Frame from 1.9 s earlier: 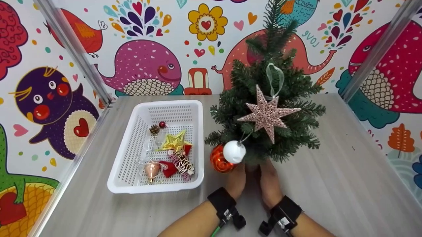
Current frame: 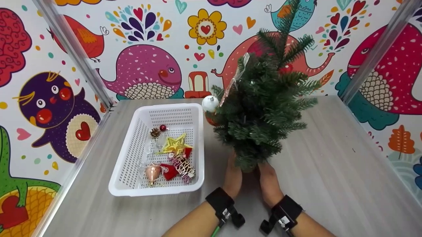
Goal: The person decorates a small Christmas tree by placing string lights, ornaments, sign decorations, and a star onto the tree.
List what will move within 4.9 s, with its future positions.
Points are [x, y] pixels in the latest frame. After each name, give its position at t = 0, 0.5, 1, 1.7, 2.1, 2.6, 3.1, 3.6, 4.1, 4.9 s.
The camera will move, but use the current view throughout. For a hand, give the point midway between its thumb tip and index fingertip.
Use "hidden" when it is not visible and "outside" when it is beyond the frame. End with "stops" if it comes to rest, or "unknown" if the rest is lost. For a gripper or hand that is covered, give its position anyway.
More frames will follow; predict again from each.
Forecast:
rose-gold drop bauble: [152, 172] [152, 172] [152, 172] [152, 172] [152, 172] [153, 174] [153, 176] [153, 176] [153, 172] [156, 153]
left hand: [236, 153] [241, 157] [211, 152] [180, 146] [161, 164] [152, 173] [155, 175] [156, 175] [157, 168] [159, 155]

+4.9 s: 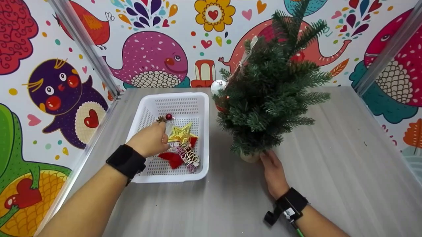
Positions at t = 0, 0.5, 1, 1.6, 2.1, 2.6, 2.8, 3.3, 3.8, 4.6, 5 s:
rose-gold drop bauble: [161, 140] [163, 127] [192, 150] [240, 169] [252, 178] [254, 178] [256, 179] [261, 183] [257, 158] [258, 150] [263, 151]
left hand: [164, 144] [168, 133] [206, 143] [256, 165] [265, 175] [264, 175] [264, 176] [259, 170] [253, 140] [252, 125] [257, 122]
right hand: [262, 152] [262, 153] [253, 177] [263, 158] [288, 156] [268, 164] [263, 166] [261, 165] [264, 140] [264, 127] [267, 125]

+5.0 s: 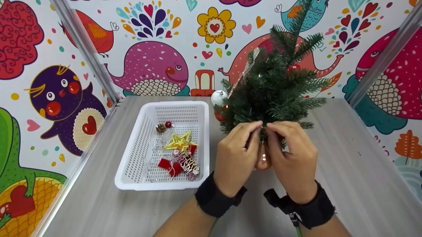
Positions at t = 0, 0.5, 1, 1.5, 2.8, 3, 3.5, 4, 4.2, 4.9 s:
rose-gold drop bauble: [263, 159] [265, 173] [266, 174] [264, 166] stops
pine cone ornament: [161, 128] [161, 128] [161, 128] [161, 128] hidden hidden hidden [178, 100] [195, 114] [249, 171]
left hand: [260, 130] [261, 141] [261, 145] [245, 143] [167, 128] [165, 128] [168, 122] [188, 99] [204, 112] [260, 174]
right hand: [269, 132] [268, 141] [269, 144] [311, 138] [274, 154] [272, 155] [269, 161] [295, 152] [311, 154] [271, 177]

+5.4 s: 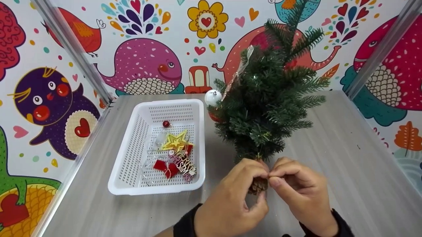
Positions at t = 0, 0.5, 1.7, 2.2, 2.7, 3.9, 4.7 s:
pine cone ornament: [258, 185] [265, 183] [279, 142] [281, 142] [280, 139] stops
left hand: [267, 188] [271, 180] [275, 120] [277, 125] [211, 130] [168, 117] [171, 118]
right hand: [271, 181] [275, 176] [287, 119] [290, 126] unknown

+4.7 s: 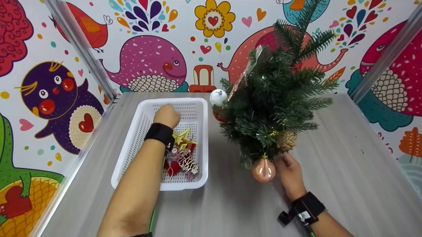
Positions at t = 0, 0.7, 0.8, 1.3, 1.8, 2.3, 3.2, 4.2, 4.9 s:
small red bauble: hidden [220, 157] [233, 166] [250, 176] [256, 187] [238, 155] [227, 148] stops
left hand: [175, 116] [244, 147] [256, 157] [271, 173] [264, 179] [242, 137] [245, 134] [234, 158] unknown
right hand: [276, 161] [286, 169] [271, 171] [275, 180] [270, 172] [249, 138] [254, 135] unknown

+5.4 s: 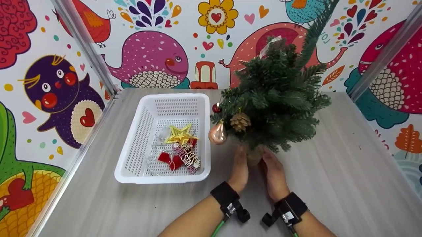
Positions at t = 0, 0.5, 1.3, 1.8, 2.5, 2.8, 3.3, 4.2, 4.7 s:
Merry Christmas sign ornament: [189, 157] [189, 157] [189, 157] [189, 157] [190, 155] [195, 148] [191, 144] [273, 178] [272, 165]
left hand: [240, 147] [244, 145] [241, 167] [195, 133] [190, 136] [189, 128] [197, 126] [266, 153] [265, 130]
right hand: [264, 153] [262, 158] [264, 159] [264, 163] [262, 162] [262, 163] [250, 173] [269, 158] [275, 133]

